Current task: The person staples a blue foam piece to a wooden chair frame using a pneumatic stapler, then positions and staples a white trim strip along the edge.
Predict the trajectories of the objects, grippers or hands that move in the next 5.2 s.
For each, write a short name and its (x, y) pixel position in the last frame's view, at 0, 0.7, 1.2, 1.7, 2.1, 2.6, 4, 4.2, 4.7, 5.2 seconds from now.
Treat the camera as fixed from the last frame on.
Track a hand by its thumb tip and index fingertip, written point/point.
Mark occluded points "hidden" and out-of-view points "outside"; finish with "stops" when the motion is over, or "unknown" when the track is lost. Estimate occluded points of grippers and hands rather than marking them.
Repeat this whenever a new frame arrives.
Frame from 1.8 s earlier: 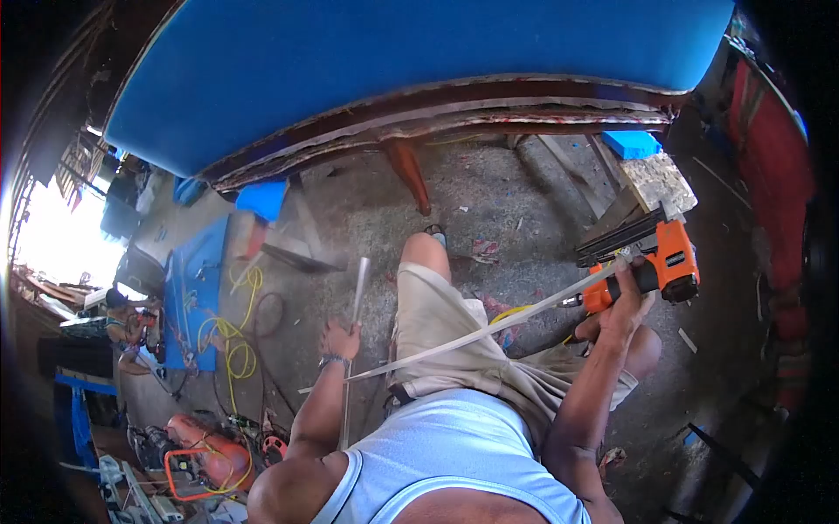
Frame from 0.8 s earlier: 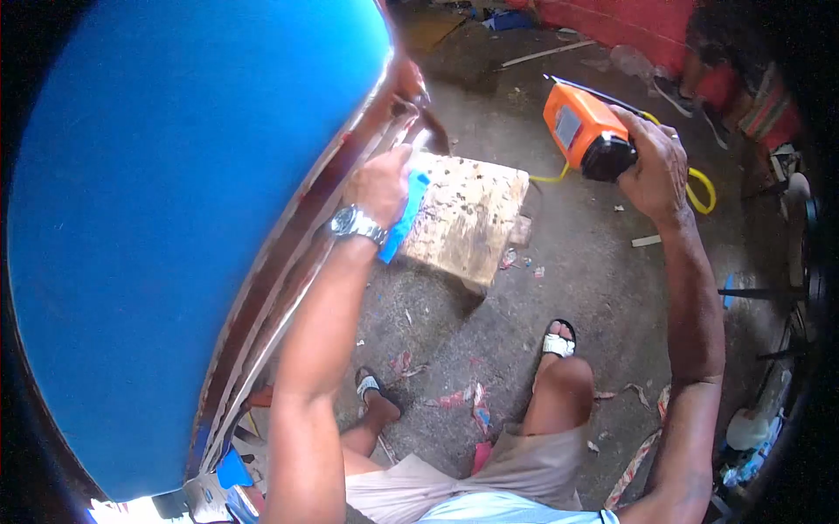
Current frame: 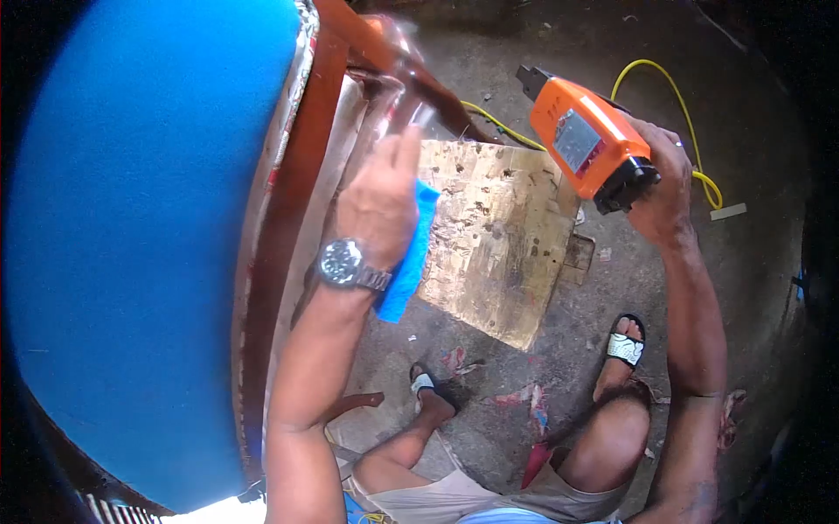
orange pneumatic stapler: (587, 141) (633, 174) (636, 178) (617, 133) (495, 89) (473, 99) (491, 84) (593, 75) hidden hidden
white trim strip: (419, 121) (399, 95) (397, 95) (396, 94) (388, 91) (389, 93) (387, 91) (295, 427) (359, 355) (354, 357)
left hand: (395, 160)/(412, 120) (390, 132)/(408, 92) (387, 127)/(402, 91) (391, 117)/(393, 97) (392, 112)/(391, 94) (390, 112)/(391, 102) (394, 113)/(394, 99) (397, 113)/(394, 108) (399, 151)/(395, 138) (381, 164)/(381, 143)
right hand: (611, 157)/(615, 114) (647, 198)/(659, 157) (645, 199)/(657, 160) (642, 169)/(642, 137) (518, 114)/(512, 86) (498, 90)/(464, 63) (526, 80)/(493, 50) (612, 97)/(603, 61) (335, 243)/(333, 223) (298, 263)/(305, 242)

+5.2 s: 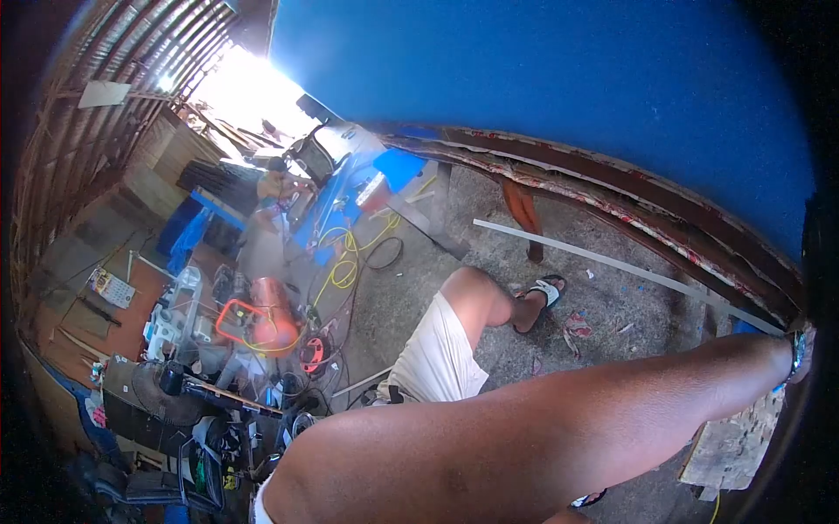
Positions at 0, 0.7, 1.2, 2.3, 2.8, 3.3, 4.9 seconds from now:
white trim strip: (629, 267) (554, 228) (791, 275) (800, 287) (799, 288) (800, 295) (794, 296)

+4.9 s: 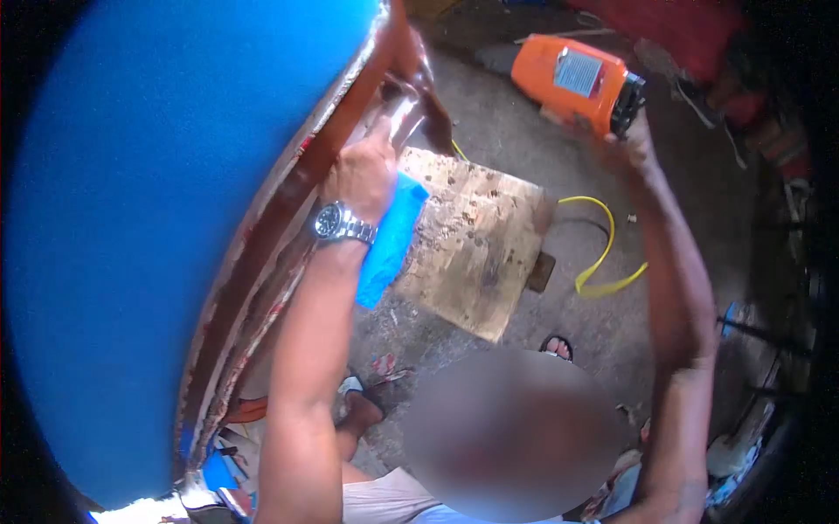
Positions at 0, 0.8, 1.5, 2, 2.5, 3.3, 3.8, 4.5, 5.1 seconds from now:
orange pneumatic stapler: (574, 84) (491, 117) (488, 132) (487, 135) (556, 137) (499, 439) (592, 356) (608, 190) (554, 180)
white trim strip: (402, 110) (394, 125) (393, 123) (401, 119) (289, 336) (335, 294) (335, 294) (371, 136) (367, 127)
left hand: (385, 142)/(386, 122) (385, 144)/(386, 120) (384, 150)/(384, 121) (388, 148)/(389, 118) (383, 153)/(373, 142) (482, 477)/(514, 425) (533, 445)/(522, 367) (379, 176)/(354, 163) (374, 163)/(376, 141)
right hand: (605, 131)/(595, 80) (486, 147)/(484, 117) (494, 149)/(496, 127) (501, 147)/(501, 132) (584, 163)/(577, 122) (559, 454)/(554, 451) (620, 388)/(628, 324) (582, 184)/(590, 168) (543, 144)/(558, 147)

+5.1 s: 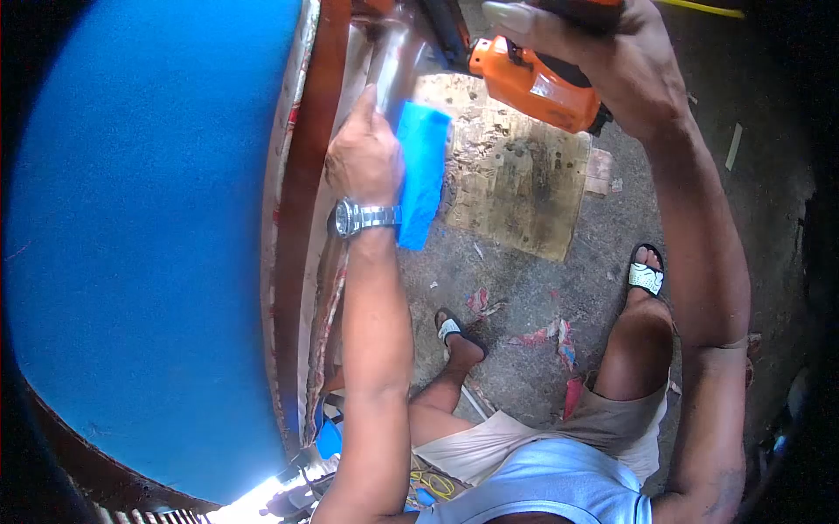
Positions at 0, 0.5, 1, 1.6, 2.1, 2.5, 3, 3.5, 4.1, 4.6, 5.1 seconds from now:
orange pneumatic stapler: (537, 59) (447, 35) (421, 49) (406, 70) (420, 76) (405, 83) (416, 91) (412, 99) (425, 116) (444, 89) (428, 98)
white trim strip: (387, 79) (364, 269) (371, 264) (374, 285) (373, 281) (370, 282) (358, 319) (353, 304) (345, 302) (330, 310) (321, 311)
left hand: (378, 112)/(373, 91) (376, 116)/(368, 94) (377, 115)/(374, 96) (367, 132)/(367, 109) (375, 131)/(376, 117) (372, 134)/(371, 109) (375, 151)/(367, 121) (376, 146)/(369, 122) (381, 143)/(366, 121) (371, 146)/(361, 122) (379, 146)/(365, 123)
right hand: (499, 22)/(527, 20) (435, 58)/(437, 36) (407, 69)/(418, 52) (386, 100)/(398, 73) (401, 102)/(412, 78) (390, 108)/(399, 87) (393, 130)/(405, 92) (394, 129)/(398, 99) (385, 110)/(413, 102) (399, 34)/(422, 31) (386, 41)/(400, 31)

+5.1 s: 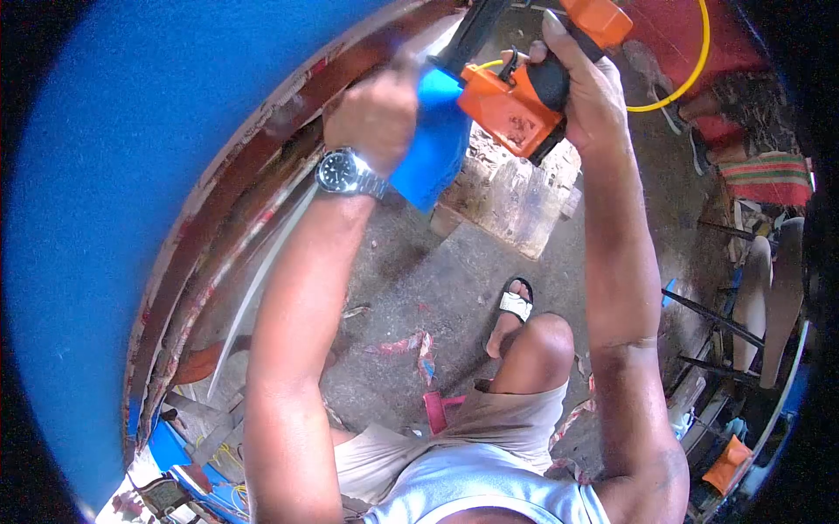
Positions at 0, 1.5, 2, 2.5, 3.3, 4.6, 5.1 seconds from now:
orange pneumatic stapler: (524, 81) (418, 448) (310, 511) (423, 457) (564, 352) (584, 292) (584, 302)
white trim strip: (273, 252) outside outside (323, 516) (393, 171) (397, 219) (397, 219)
blue foam piece: (434, 139) (434, 139) (434, 139) (434, 139) (434, 139) (428, 110) (420, 136)
left hand: (409, 87)/(413, 58) (391, 478)/(392, 433) outside/(310, 517) (266, 468)/(295, 435) (336, 165)/(336, 148) (445, 111)/(415, 111) (463, 96)/(435, 87)
right hand: (554, 28)/(546, 28) (451, 441)/(423, 436) (383, 506)/(339, 514) (436, 471)/(445, 465) (525, 403)/(535, 368) (564, 321)/(553, 309) (566, 321)/(552, 319)

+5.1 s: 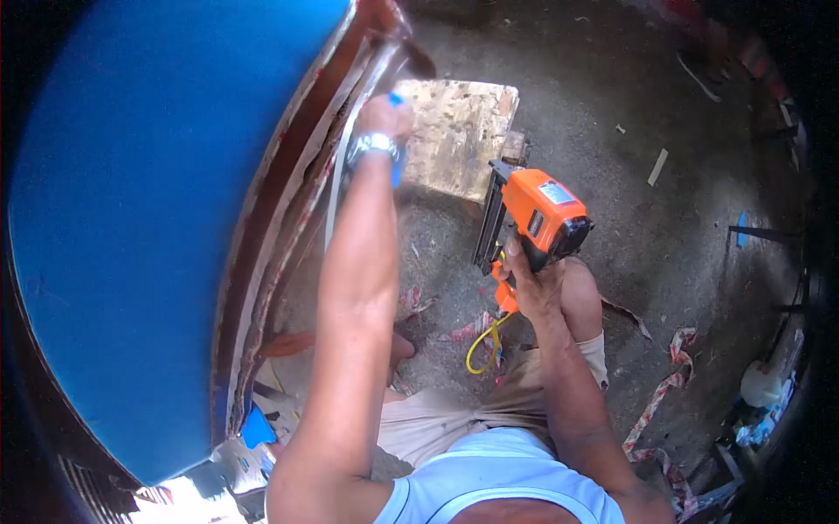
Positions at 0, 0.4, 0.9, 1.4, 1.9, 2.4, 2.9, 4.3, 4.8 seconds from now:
orange pneumatic stapler: (535, 223) (537, 223) (536, 225) (538, 222) (538, 218) (540, 223) (424, 291) (459, 294) (472, 157)
white trim strip: (333, 196) (333, 196) (333, 196) (333, 196) (333, 196) (333, 196) (327, 223) (361, 118) (291, 259)
blue foam piece: (396, 141) (398, 147) (392, 159) (378, 157) (372, 158) (381, 161) stops
left hand: (402, 105)/(391, 106) (390, 109)/(389, 113) (384, 140)/(386, 143) (392, 168)/(393, 172) (379, 193)/(374, 187) (392, 212)/(380, 195) (329, 304)/(331, 298) (357, 143)/(345, 123) (337, 141)/(342, 124)
right hand: (511, 241)/(511, 246) (511, 235)/(512, 242) (506, 239)/(512, 234) (506, 239)/(511, 241) (509, 241)/(516, 233) (508, 246)/(514, 238) (430, 323)/(447, 305) (455, 335)/(455, 311) (492, 148)/(472, 153)

